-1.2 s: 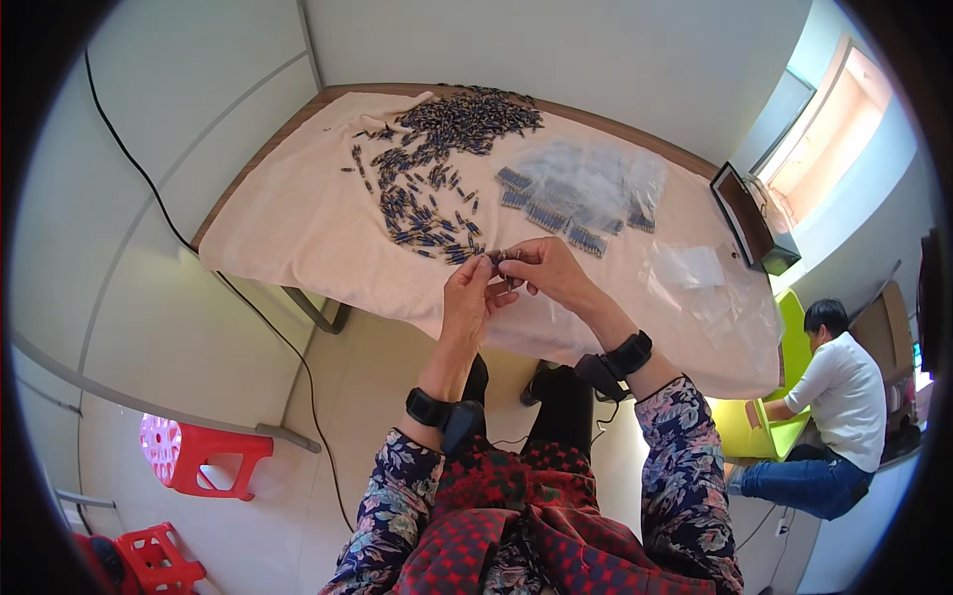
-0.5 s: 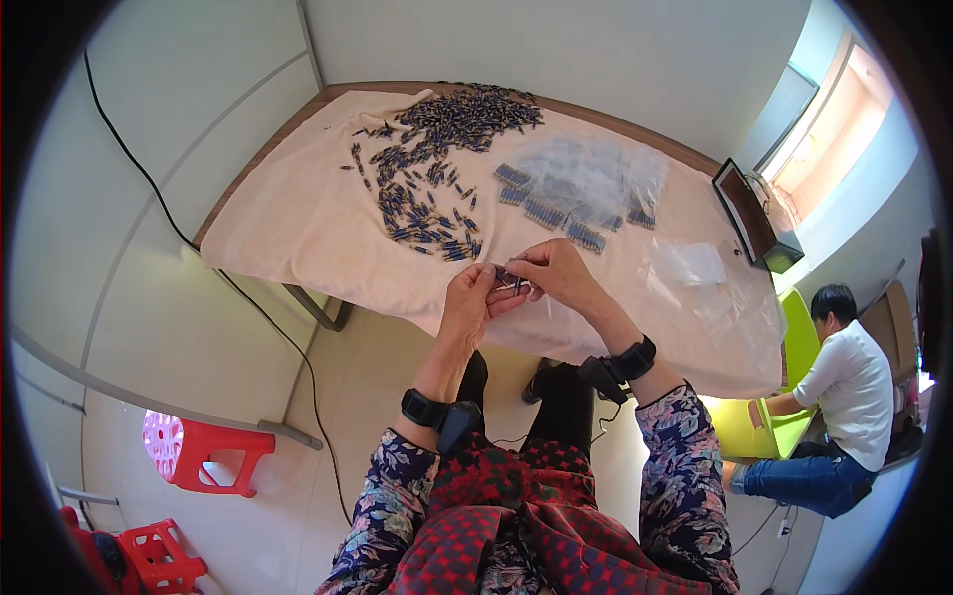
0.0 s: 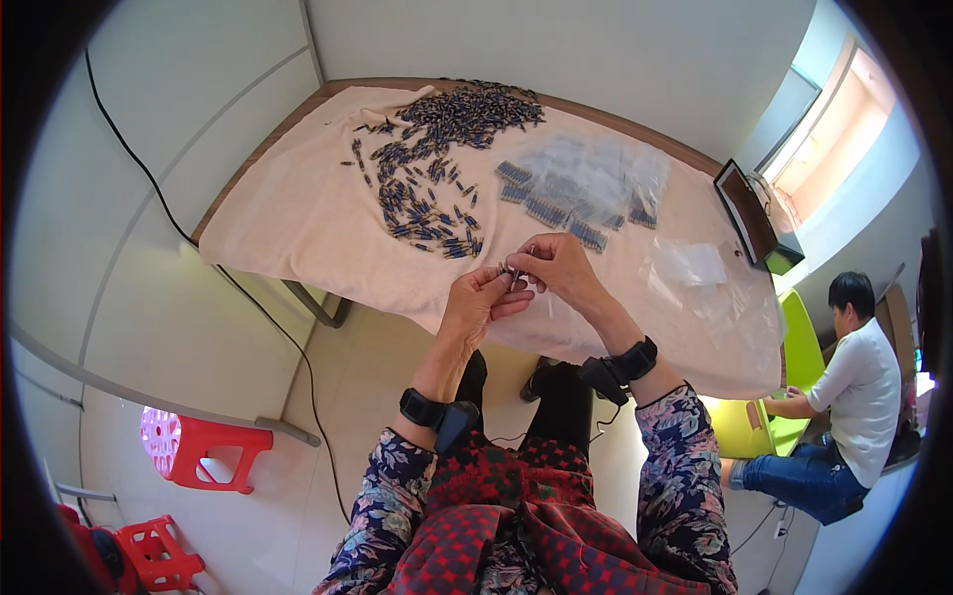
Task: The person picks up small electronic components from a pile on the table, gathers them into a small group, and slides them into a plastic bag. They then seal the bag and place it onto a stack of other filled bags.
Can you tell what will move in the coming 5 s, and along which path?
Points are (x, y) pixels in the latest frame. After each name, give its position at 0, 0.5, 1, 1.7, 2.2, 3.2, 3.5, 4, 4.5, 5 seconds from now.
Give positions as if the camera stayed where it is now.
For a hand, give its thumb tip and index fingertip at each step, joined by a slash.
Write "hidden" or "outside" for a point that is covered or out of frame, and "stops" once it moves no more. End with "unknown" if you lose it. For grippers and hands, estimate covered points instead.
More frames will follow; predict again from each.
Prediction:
small bunch of blue and gold connectors: (512, 277) (507, 281) (499, 272) (493, 271) (487, 271) (513, 284) (516, 294) (523, 300) (545, 322) (571, 332)
left hand: (504, 272)/(513, 274) (500, 277)/(510, 282) (498, 274)/(503, 275) (491, 272)/(499, 274) (482, 269)/(492, 271) (508, 288)/(517, 287) (513, 299)/(522, 300) (522, 307)/(531, 309) (543, 320)/(552, 313) (552, 328)/(562, 325)
right hand: (513, 259)/(515, 264) (514, 256)/(517, 261) (522, 249)/(521, 260) (511, 263)/(507, 272) (525, 271)/(514, 262) (522, 297)/(521, 274) (525, 303)/(522, 279) (530, 306)/(524, 292) (552, 315)/(548, 311) (586, 326)/(580, 319)

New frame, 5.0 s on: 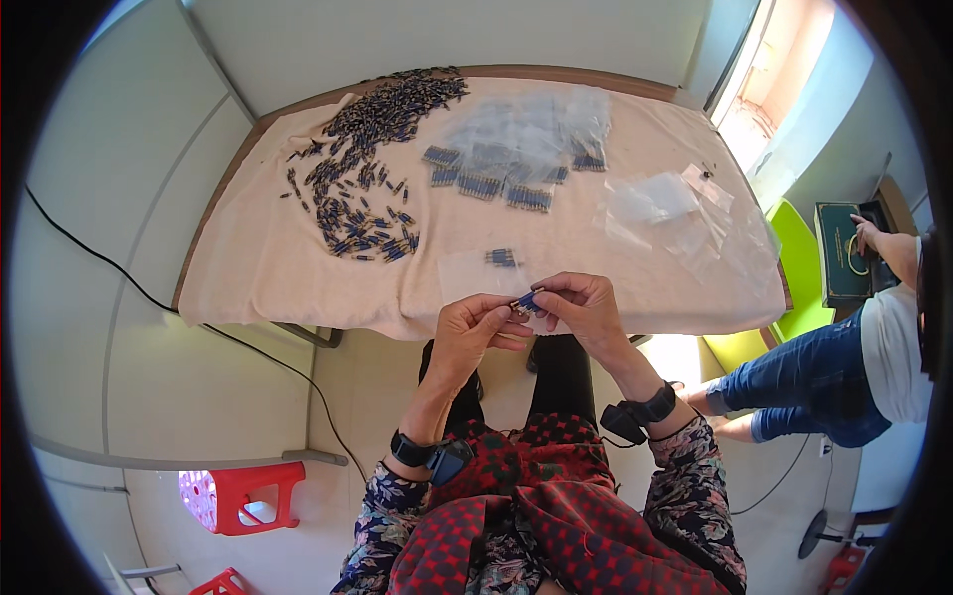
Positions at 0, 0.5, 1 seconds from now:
small bunch of blue and gold connectors: (526, 305) (548, 309) (543, 269)
left hand: (504, 306)/(517, 299) (511, 306)/(516, 300) (517, 272)/(496, 265)
right hand: (539, 295)/(533, 289) (551, 309)/(548, 303) (551, 267)/(549, 263)

